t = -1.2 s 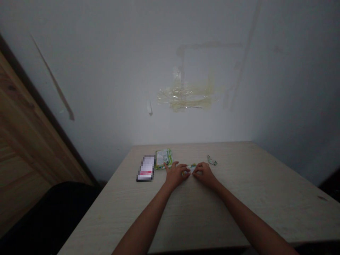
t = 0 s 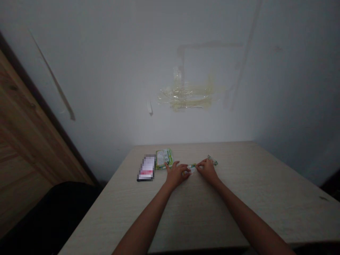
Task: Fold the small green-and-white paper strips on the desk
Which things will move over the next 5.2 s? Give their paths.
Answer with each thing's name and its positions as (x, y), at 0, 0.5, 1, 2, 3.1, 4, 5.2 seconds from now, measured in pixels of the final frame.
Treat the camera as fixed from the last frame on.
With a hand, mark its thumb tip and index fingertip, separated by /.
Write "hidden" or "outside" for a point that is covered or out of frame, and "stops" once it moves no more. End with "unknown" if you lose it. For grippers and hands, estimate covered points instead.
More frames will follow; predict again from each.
right hand: (197, 166)/(197, 166) (198, 165)/(197, 165) (198, 165)/(197, 165) (196, 167)/(196, 168) (194, 174)/(194, 174) (197, 166)/(196, 167) (197, 167)/(196, 167)

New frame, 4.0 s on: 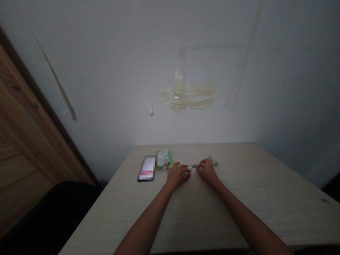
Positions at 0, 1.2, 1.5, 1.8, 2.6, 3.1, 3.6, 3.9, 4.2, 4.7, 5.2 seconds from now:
right hand: (197, 167)/(197, 168) (197, 168)/(197, 168) (196, 169)/(196, 170) (195, 173)/(195, 173) (194, 175)/(194, 175) (195, 173)/(195, 173) (197, 168)/(197, 169) (198, 166)/(197, 167) (199, 166)/(197, 167) (196, 171)/(193, 171) (196, 173)/(192, 173)

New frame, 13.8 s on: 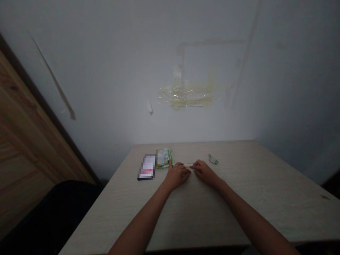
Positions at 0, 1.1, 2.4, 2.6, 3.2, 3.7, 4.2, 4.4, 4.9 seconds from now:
left hand: (189, 174)/(191, 173) (190, 178)/(192, 175) (190, 177)/(192, 175) (190, 177)/(193, 175) (186, 171)/(188, 166) (186, 172)/(187, 172) (186, 173)/(187, 172) (187, 172)/(187, 171) (188, 168)/(187, 165)

